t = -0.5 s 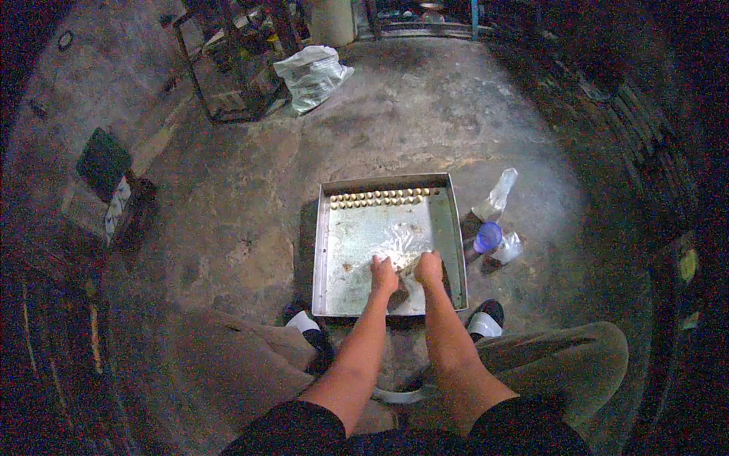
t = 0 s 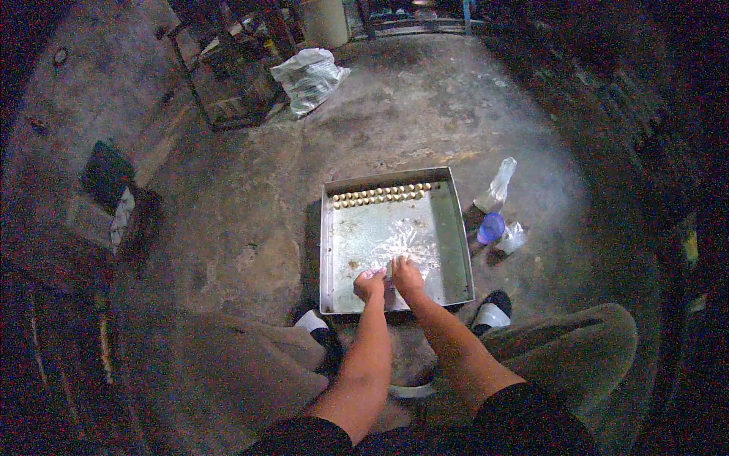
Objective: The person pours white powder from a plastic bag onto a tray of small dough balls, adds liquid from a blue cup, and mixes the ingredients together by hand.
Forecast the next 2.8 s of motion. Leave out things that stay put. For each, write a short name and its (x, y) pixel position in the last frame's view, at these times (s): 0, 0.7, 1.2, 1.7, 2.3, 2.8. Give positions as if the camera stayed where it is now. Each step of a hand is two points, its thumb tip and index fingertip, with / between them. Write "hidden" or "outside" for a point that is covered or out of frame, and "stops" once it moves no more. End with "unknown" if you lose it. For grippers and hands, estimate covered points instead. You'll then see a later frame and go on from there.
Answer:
clear plastic bag with dough: (406, 251) (388, 253) (394, 252) (399, 256) (402, 260) (399, 255)
left hand: (382, 270)/(377, 272) (366, 269)/(363, 269) (368, 268)/(364, 265) (396, 256)/(388, 252) (392, 255)/(397, 260) (393, 254)/(391, 254)
right hand: (392, 272)/(396, 261) (404, 238)/(403, 233) (390, 280)/(394, 277) (400, 261)/(397, 249) (406, 258)/(408, 250) (398, 257)/(398, 238)

